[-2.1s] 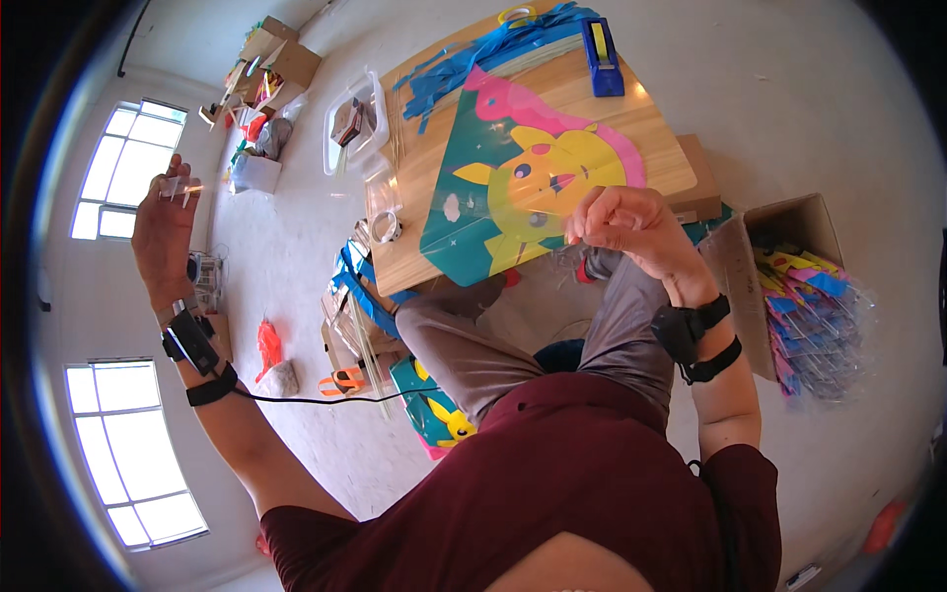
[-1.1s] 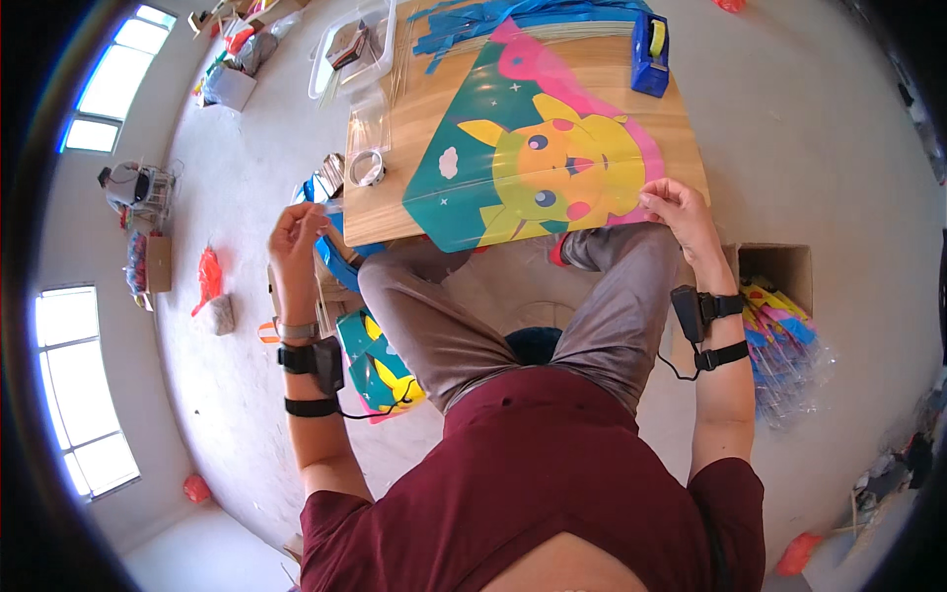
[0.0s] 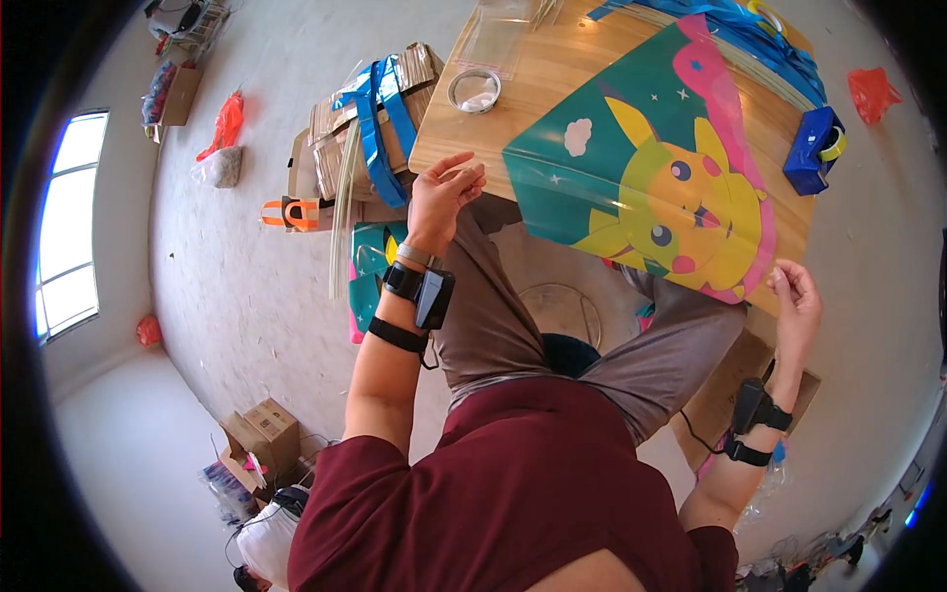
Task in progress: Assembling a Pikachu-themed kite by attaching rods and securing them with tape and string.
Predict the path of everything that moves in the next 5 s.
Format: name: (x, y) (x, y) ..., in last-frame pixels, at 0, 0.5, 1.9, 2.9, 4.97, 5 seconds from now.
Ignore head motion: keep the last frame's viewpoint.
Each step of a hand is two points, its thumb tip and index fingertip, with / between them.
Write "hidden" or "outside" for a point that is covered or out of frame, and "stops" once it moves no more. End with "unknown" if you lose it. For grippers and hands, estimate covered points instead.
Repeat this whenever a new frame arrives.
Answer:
long clear tape strip: (636, 210) (638, 192) (627, 192) stops
left hand: (473, 166)/(474, 160) (485, 158)/(486, 159) stops
right hand: (779, 270)/(778, 264) (765, 253)/(763, 253) (750, 242)/(749, 246) stops

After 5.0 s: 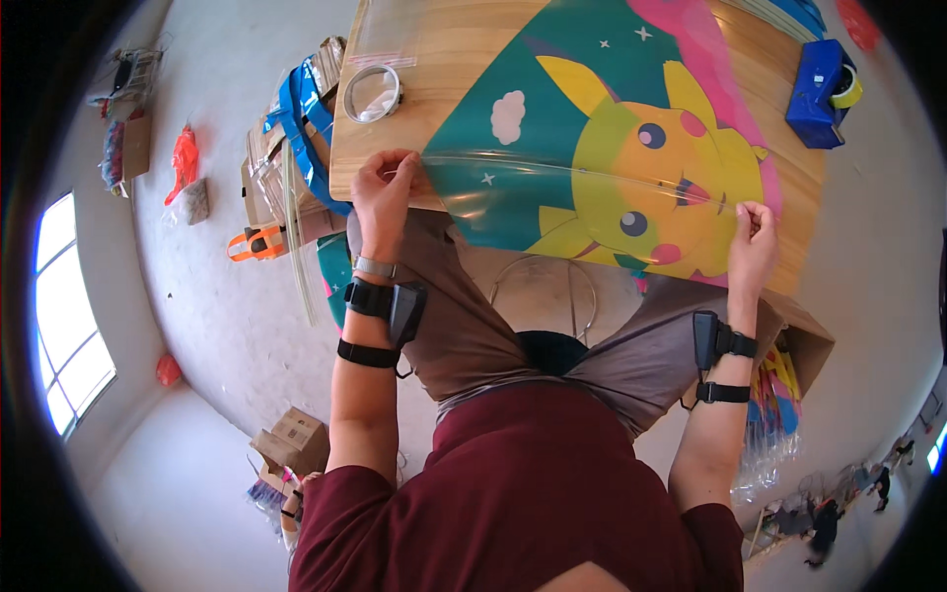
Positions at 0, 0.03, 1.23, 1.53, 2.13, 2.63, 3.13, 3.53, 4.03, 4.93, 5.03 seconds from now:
Pikachu kite sheet: (614, 163) (614, 163) (614, 163) (614, 163) (614, 163) (614, 163) (614, 163) (614, 163) (614, 163) (663, 350) (695, 416)
left hand: (413, 156)/(414, 156) (413, 156)/(414, 156) (416, 155)/(412, 155) (418, 152)/(415, 152) (420, 149)/(416, 148) (418, 148)/(410, 145) (566, 213)/(571, 167) (499, 201)/(485, 154) (449, 204)/(407, 182) (652, 291)/(641, 262) (724, 389)/(735, 353)
right hand: (744, 206)/(745, 207) (743, 206)/(746, 207) (740, 205)/(742, 204) (739, 202)/(742, 203) (738, 197)/(752, 192) (742, 200)/(759, 191) (566, 208)/(587, 158) (672, 220)/(704, 185) (703, 222)/(745, 196) (603, 438)/(818, 310) (654, 484)/(835, 342)

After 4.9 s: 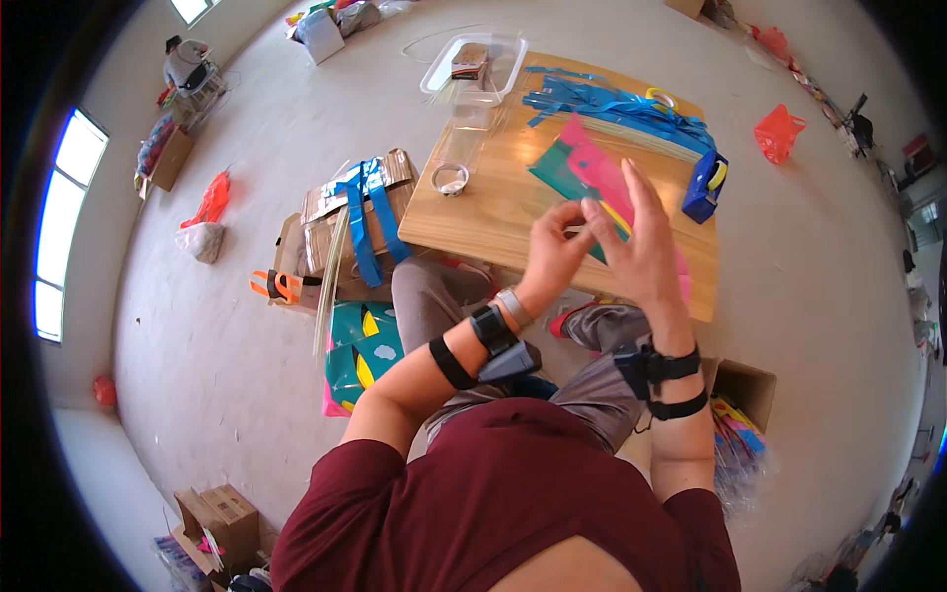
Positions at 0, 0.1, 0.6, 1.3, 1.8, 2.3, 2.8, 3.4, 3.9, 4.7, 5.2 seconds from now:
Pikachu kite sheet: (599, 192) (611, 190) (713, 244) (733, 249) (706, 289) (670, 278) (660, 254) (652, 193) (648, 194) (653, 208) (610, 234)
short clear tape piece: hidden hidden hidden hidden hidden hidden hidden hidden hidden (707, 216) (682, 190)
left hand: (598, 224)/(593, 219) (638, 243)/(634, 224) (721, 158)/(713, 113) (758, 142)/(771, 112) (740, 177)/(778, 154) (730, 130)/(731, 142) (646, 196)/(642, 191) (624, 208)/(625, 197) (620, 206)/(620, 197) (623, 205)/(623, 197) (602, 194)/(603, 187)
right hand: (589, 207)/(629, 163) (607, 201)/(635, 165) (740, 188)/(745, 175) (753, 172)/(749, 146) (751, 190)/(744, 164) (728, 194)/(724, 171) (653, 220)/(654, 203) (713, 207)/(714, 209) (711, 201)/(708, 206) (699, 212)/(696, 218) (685, 198)/(679, 198)

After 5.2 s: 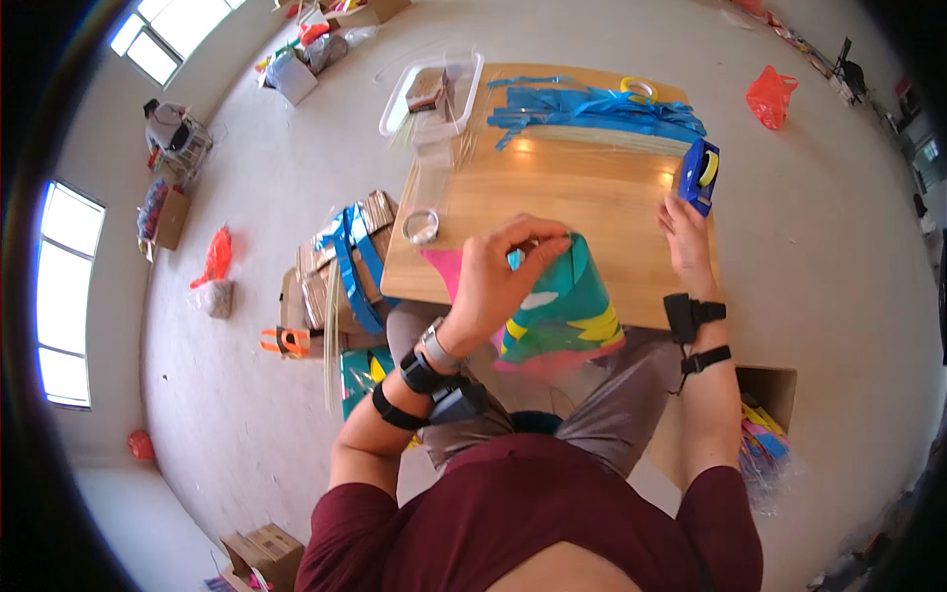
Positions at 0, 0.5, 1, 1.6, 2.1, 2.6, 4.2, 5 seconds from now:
Pikachu kite sheet: (559, 303) (553, 344) (556, 365) (561, 359) (562, 355) (563, 354) (571, 372) (564, 367)
short clear tape piece: (667, 197) (591, 254) (613, 254) (617, 249) (625, 248) (632, 244) (645, 240) (644, 233)
left hand: (554, 247)/(556, 237) (569, 263)/(573, 245) (590, 261)/(599, 234) (594, 254)/(608, 232) (599, 256)/(613, 235) (612, 247)/(623, 223) (617, 228)/(637, 206) (614, 244)/(626, 210)
right hand: (672, 205)/(665, 205) (611, 264)/(604, 244) (641, 267)/(624, 250) (642, 269)/(625, 253) (637, 277)/(638, 251) (646, 270)/(641, 249) (680, 278)/(659, 247) (671, 266)/(652, 239)

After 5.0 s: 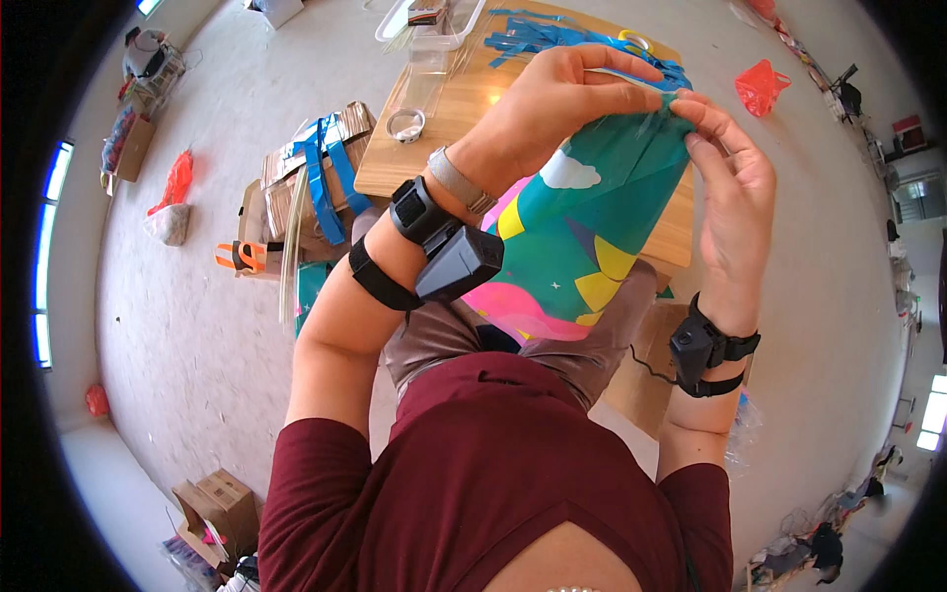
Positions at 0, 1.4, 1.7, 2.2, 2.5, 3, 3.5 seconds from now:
Pikachu kite sheet: (580, 225) (587, 221) (581, 219) (580, 215) (574, 217) (565, 190) (604, 164)
short clear tape piece: (670, 102) (655, 105) (645, 117) (635, 113) (646, 115) hidden hidden
left hand: (647, 100)/(653, 84) (643, 123)/(634, 82) (635, 133)/(623, 90) (633, 125)/(617, 86) (636, 134)/(626, 88) (507, 170)/(513, 138) (550, 90)/(565, 28)
right hand: (692, 135)/(678, 108) (659, 94)/(656, 99) (659, 98)/(645, 104) (655, 104)/(655, 94) (658, 109)/(663, 103) (760, 142)/(754, 142) (769, 149)/(762, 148)

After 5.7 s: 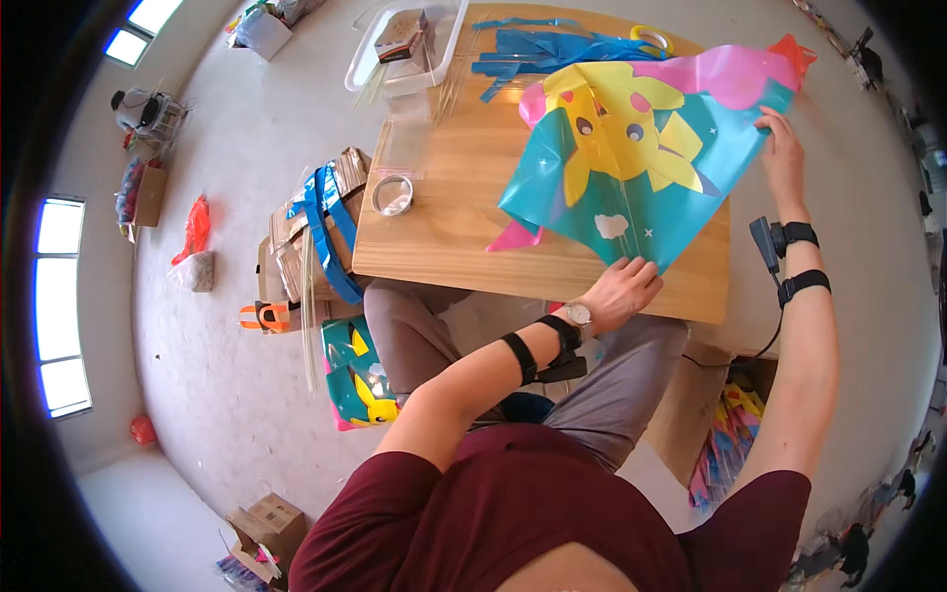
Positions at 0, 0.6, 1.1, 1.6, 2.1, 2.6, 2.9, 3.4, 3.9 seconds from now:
Pikachu kite sheet: (636, 148) (594, 177) (597, 182) (589, 178) (584, 177) (592, 178) stops
thin pale kite rod: hidden hidden hidden hidden hidden hidden hidden (472, 117) (596, 320)
left hand: (637, 297)/(651, 286) (656, 303)/(675, 282) (492, 227)/(492, 191) (485, 247)/(476, 209) (500, 249)/(486, 211) (466, 149)/(466, 139) (453, 110)/(452, 105) (461, 177)/(463, 178) (499, 386)/(506, 376)
right hand: (773, 133)/(765, 120) (737, 146)/(729, 127) (725, 260)/(722, 236) (640, 277)/(656, 249) (653, 271)/(666, 243) (649, 267)/(673, 245) (647, 270)/(673, 246) (646, 267)/(675, 245) (670, 258)/(654, 263)

